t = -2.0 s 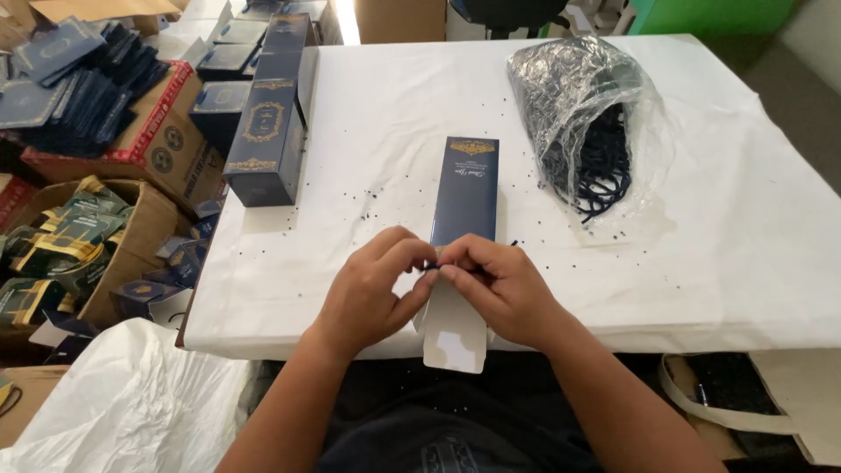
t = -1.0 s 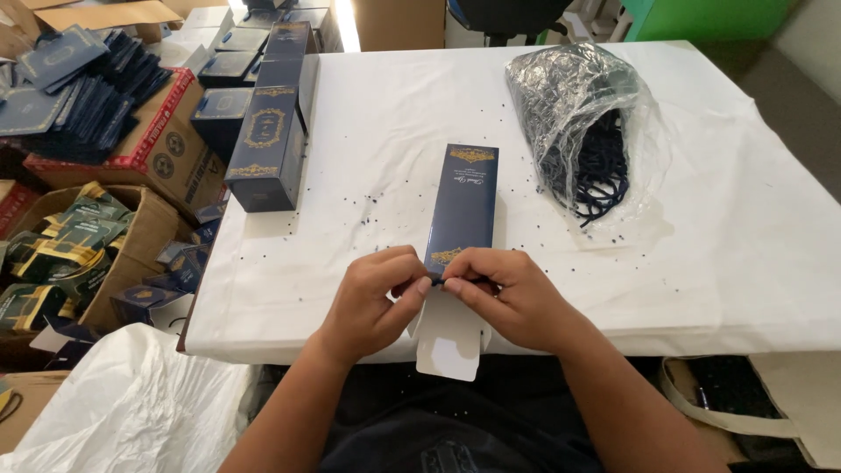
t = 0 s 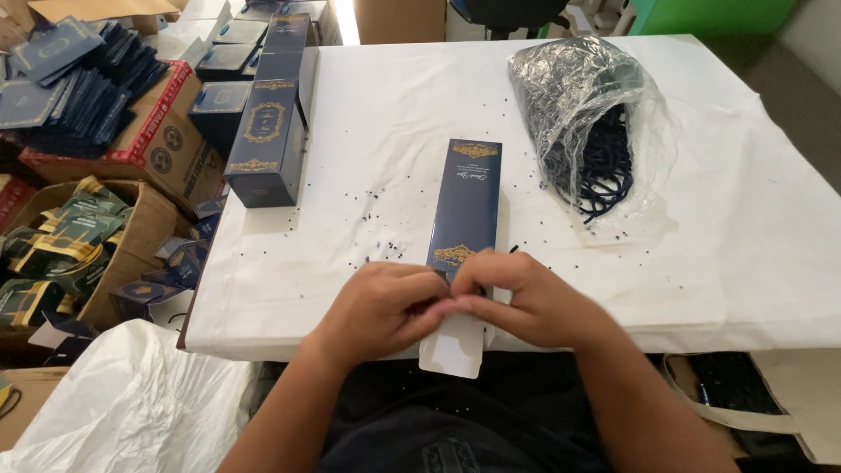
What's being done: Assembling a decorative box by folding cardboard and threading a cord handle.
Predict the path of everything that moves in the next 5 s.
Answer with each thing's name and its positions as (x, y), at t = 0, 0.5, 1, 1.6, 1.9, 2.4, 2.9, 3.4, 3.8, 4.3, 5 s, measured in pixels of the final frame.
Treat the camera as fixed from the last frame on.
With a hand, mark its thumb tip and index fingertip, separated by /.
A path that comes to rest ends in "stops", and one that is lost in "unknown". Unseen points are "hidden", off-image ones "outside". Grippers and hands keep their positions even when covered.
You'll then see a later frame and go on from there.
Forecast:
navy box with gold ornament: (464, 225) (464, 226) (446, 197) (463, 197) (459, 199) (425, 198) (447, 187) (465, 177) (466, 177) (466, 174) (461, 169)
dark navy cord: (453, 296) (479, 296) (524, 227) (491, 284) (470, 268) (476, 277) (474, 270) (482, 277) (483, 277) (482, 276) (477, 270)
left hand: (453, 300)/(445, 304) (486, 334)/(433, 325) (425, 279)/(406, 221) (421, 235)/(454, 233) (377, 217)/(413, 202) (412, 248)/(414, 246) (453, 257)/(437, 252) (461, 276)/(450, 250) (463, 289)/(451, 251) (462, 298)/(457, 252) (472, 242)/(447, 235)
right hand: (454, 300)/(456, 306) (492, 288)/(498, 288) (610, 218)/(612, 243) (509, 272)/(501, 268) (460, 259)/(475, 270) (492, 256)/(471, 252) (482, 243)/(474, 237) (476, 249)/(483, 247) (476, 251)/(485, 248) (476, 256)/(487, 256) (478, 249)/(476, 234)

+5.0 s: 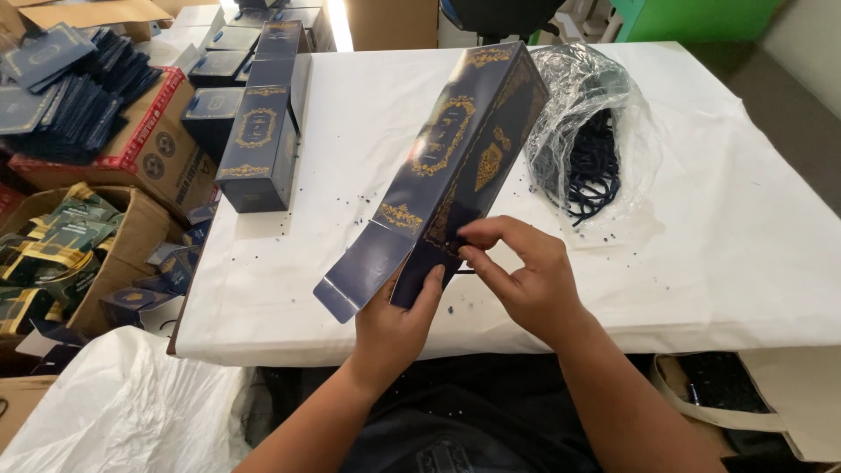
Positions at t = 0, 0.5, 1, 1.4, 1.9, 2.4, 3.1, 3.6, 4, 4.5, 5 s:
navy box with gold ornament: (448, 171) (444, 181) (442, 187) (426, 187) (438, 179) (444, 191) (447, 220) (445, 219) (438, 218) (425, 209) (431, 212)
dark navy cord: (464, 269) (463, 272) (463, 278) (458, 274) (462, 278) (467, 284) (463, 302) (461, 304) (460, 303) (450, 291) (446, 277)
left hand: (458, 242)/(435, 236) (478, 243)/(432, 238) (449, 253)/(424, 221) (462, 252)/(425, 240) (452, 275)/(428, 263) (441, 314)/(433, 293) (464, 282)/(455, 268) (456, 275)/(448, 264) (450, 267)/(444, 259) (429, 261)/(425, 256) (425, 258)/(423, 257)
right hand: (465, 249)/(462, 234) (464, 243)/(461, 242) (462, 244)/(458, 243) (460, 243)/(456, 250) (467, 246)/(461, 257) (477, 244)/(474, 256) (459, 272)/(462, 280) (452, 275)/(458, 280) (455, 270)/(459, 274) (444, 257)/(445, 251) (447, 251)/(448, 251)

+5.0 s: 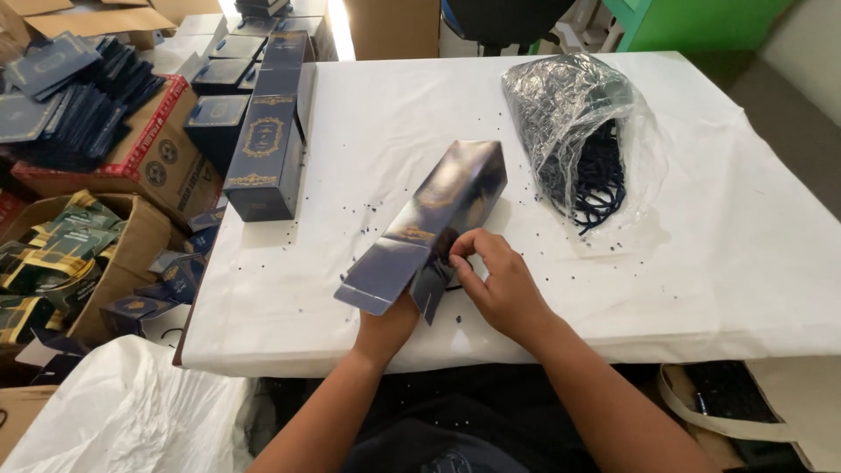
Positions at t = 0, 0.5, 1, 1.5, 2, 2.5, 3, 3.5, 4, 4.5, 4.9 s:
dark navy cord: (453, 284) (465, 271) (466, 269) (465, 271) (461, 271) (467, 273) (465, 277) (466, 278) (454, 289) stops
left hand: (431, 265)/(429, 264) (417, 260)/(420, 266) (427, 256)/(425, 267) (430, 265)/(435, 275) (432, 270)/(436, 259) (422, 281)/(425, 280) (424, 280)/(425, 275) (433, 281)/(436, 265) (426, 283)/(432, 254) unknown

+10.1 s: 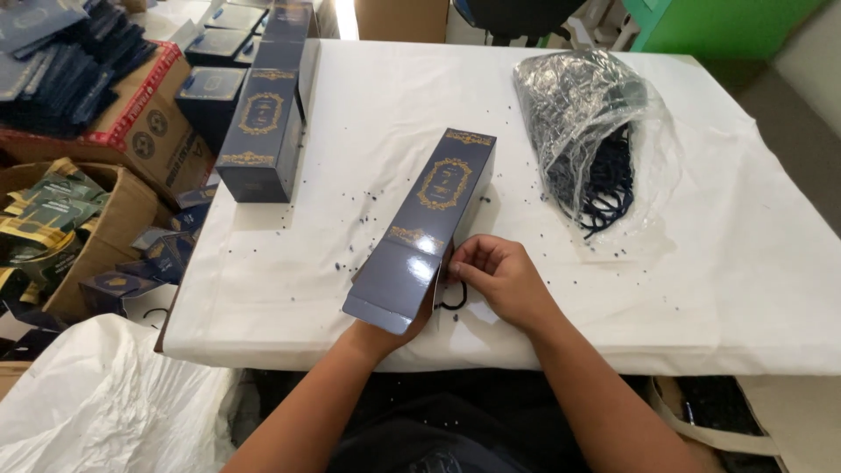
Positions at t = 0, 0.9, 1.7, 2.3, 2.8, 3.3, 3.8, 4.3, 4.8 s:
dark navy cord: (461, 300) (459, 293) (460, 291) (457, 295) (455, 292) (455, 290) (455, 291) (449, 283) (454, 267)

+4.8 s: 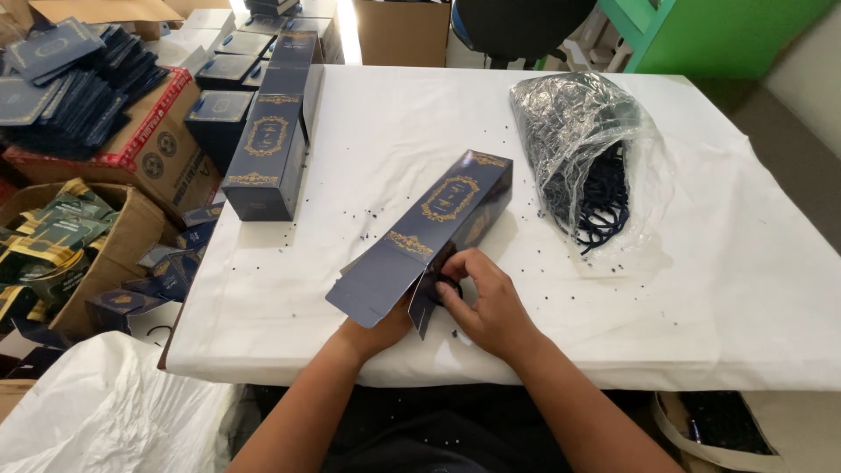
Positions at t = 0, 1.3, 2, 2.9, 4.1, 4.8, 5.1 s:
navy box with gold ornament: (435, 229) (428, 228) (429, 227) (428, 227) (425, 225) (460, 228) (465, 234)
dark navy cord: (451, 285) (453, 301) (451, 282) (453, 285) (439, 285) (478, 293) (483, 312)
left hand: (389, 299)/(387, 285) (388, 304)/(390, 297) (388, 302)/(391, 299) (387, 298)/(393, 300) (418, 251)/(426, 272) (459, 345)/(464, 337) (471, 341)/(473, 342)
right hand: (440, 283)/(446, 276) (449, 280)/(440, 282) (441, 272)/(436, 269) (446, 268)/(444, 273) (412, 304)/(415, 245) (514, 245)/(501, 238) (496, 255)/(497, 236)

